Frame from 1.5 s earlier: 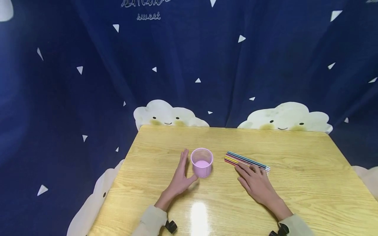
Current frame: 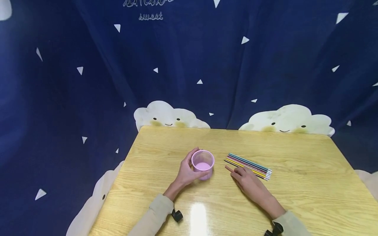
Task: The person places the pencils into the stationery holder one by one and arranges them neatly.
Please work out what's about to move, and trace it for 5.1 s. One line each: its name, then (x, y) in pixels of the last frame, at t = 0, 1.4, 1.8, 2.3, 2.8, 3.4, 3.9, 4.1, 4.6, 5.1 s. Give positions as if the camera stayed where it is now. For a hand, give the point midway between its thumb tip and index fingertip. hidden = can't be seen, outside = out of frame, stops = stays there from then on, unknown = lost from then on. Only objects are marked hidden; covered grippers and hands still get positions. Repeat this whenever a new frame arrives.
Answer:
red striped pencil: (246, 178) (230, 165) (226, 160) (222, 145) (212, 148) (206, 154) (202, 155) (202, 155) (200, 154) (199, 154)
right hand: (234, 175) (228, 158) (226, 151) (223, 142) (213, 143) (206, 151) (202, 153) (201, 153) (200, 152) (206, 153)

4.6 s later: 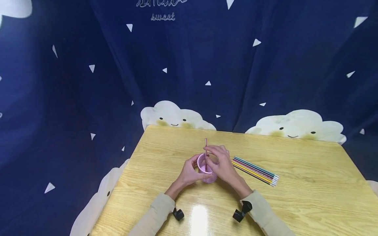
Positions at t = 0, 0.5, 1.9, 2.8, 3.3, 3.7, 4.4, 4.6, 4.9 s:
black pencil: (253, 175) (253, 175) (253, 175) (247, 177) (247, 178) (247, 179) (240, 173) (237, 170) (234, 163)
right hand: (206, 153) (212, 156) (241, 173) (237, 176) (237, 176) (237, 176) (235, 165) (235, 161) (234, 155)

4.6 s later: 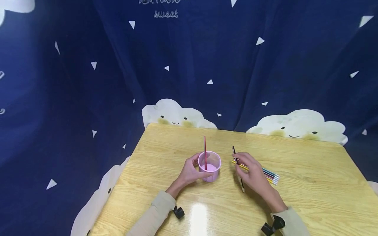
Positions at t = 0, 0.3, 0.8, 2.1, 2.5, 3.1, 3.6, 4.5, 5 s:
black pencil: (239, 169) (235, 162) (232, 149) (213, 152) (211, 154) stops
right hand: (236, 160) (235, 154) (234, 143) (214, 149) (211, 151) (210, 151) (211, 151) (237, 161) (241, 169)

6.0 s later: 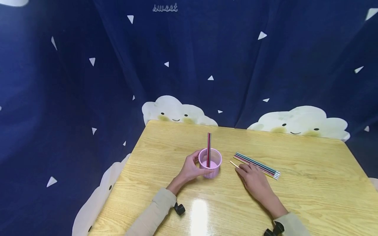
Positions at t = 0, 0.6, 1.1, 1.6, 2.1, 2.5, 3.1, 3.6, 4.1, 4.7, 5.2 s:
bright yellow pencil: (250, 174) (250, 175) (248, 175) (242, 167) (240, 161) (237, 151) (230, 140) (219, 148) (215, 151) (213, 151) (211, 151)
right hand: (239, 170) (240, 170) (240, 164) (240, 159) (239, 153) (239, 143) (233, 134) (221, 142) (216, 147) stops

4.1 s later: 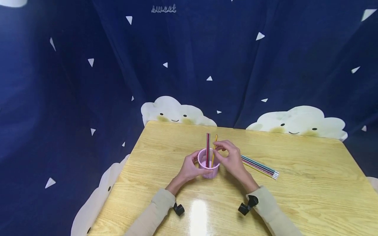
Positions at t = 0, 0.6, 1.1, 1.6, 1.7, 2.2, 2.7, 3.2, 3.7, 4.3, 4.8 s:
right hand: (215, 148) (214, 147) (214, 149) (228, 155) (230, 157) (240, 165) (241, 167) (240, 167) stops

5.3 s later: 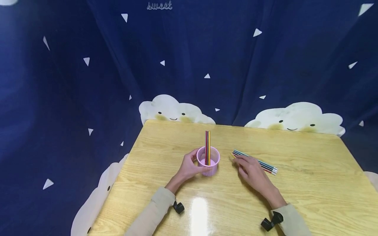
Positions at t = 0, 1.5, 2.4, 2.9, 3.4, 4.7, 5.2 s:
dark yellow striped pencil: (248, 173) (234, 149) (222, 141) (216, 145) (214, 147) (211, 147) (211, 147)
right hand: (237, 163) (235, 141) (225, 135) (217, 142) (215, 143) (215, 146) (224, 150)

